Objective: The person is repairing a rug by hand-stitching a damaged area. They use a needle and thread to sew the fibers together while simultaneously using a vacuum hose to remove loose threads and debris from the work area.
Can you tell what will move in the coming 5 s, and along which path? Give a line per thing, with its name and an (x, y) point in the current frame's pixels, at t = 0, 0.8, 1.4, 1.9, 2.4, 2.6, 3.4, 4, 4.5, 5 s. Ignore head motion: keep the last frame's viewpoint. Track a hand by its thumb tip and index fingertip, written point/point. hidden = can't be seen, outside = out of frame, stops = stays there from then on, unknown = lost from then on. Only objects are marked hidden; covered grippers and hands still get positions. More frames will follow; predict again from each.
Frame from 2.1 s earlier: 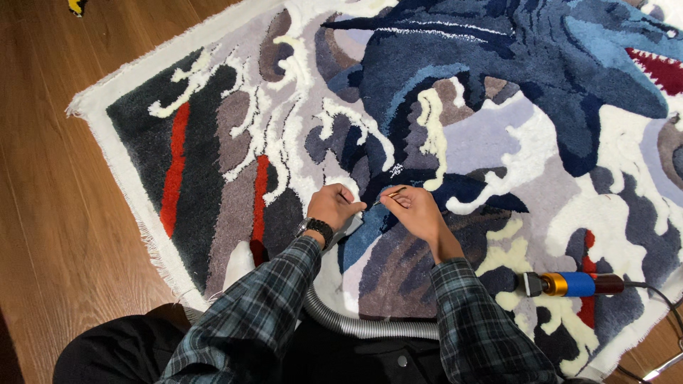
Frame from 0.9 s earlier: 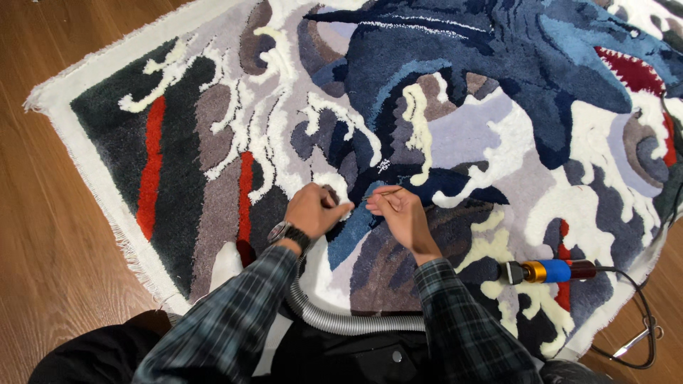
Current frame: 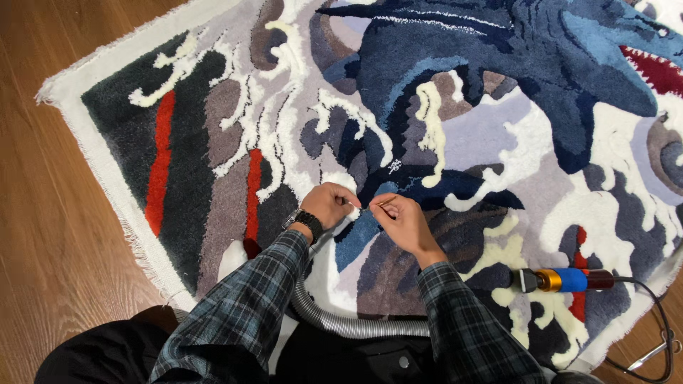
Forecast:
thin metal needle tool: (381, 202) (376, 199) (376, 198) (382, 193) (384, 188) (377, 196) (378, 194) (376, 194) (378, 194) (382, 187)
right hand: (375, 209)/(372, 204) (370, 204)/(367, 199) (369, 203)/(367, 197) (373, 195)/(371, 191) (376, 190)/(372, 186) (369, 201)/(367, 197) (369, 198)/(366, 195) (366, 199)/(362, 195) (369, 200)/(366, 196) (373, 192)/(370, 188)

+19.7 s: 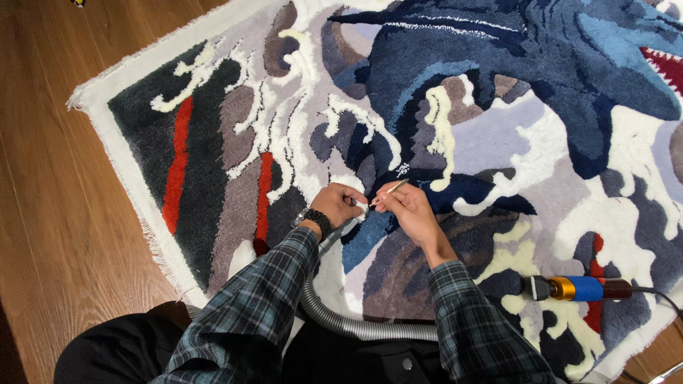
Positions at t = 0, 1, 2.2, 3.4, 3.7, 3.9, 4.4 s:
thin metal needle tool: (390, 191) (379, 200) (379, 201) (382, 199) (382, 199) (389, 192) (385, 194)

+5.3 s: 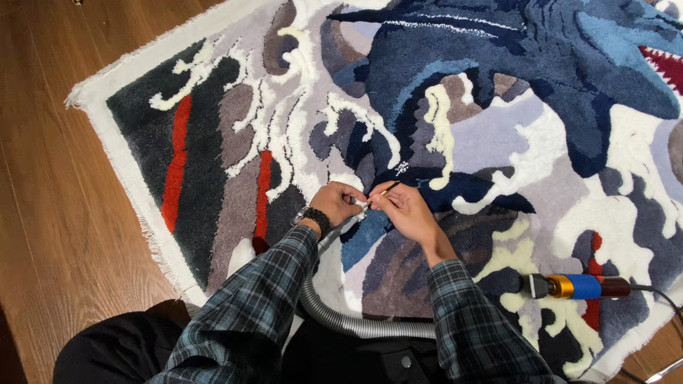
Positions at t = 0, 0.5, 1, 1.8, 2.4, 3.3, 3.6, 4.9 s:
thin metal needle tool: (383, 193) (389, 192) (420, 183) (417, 199) (408, 208) (390, 210) (387, 211) (383, 208)
gray ribbed vacuum hose with nozzle: (327, 317) (327, 317) (339, 315) (349, 301) (316, 313) (322, 314) stops
left hand: (360, 212)/(363, 200) (361, 208)/(363, 200) (343, 231)/(341, 206) (355, 213)/(356, 190) (326, 240)/(326, 210) (356, 213)/(353, 205) (363, 212)/(352, 208) (363, 212)/(348, 208)
right hand: (374, 198)/(370, 192) (381, 195)/(379, 189) (412, 182)/(409, 179) (402, 200)/(402, 192) (393, 210)/(392, 206) (382, 215)/(381, 208) (384, 215)/(382, 208) (376, 213)/(374, 208)

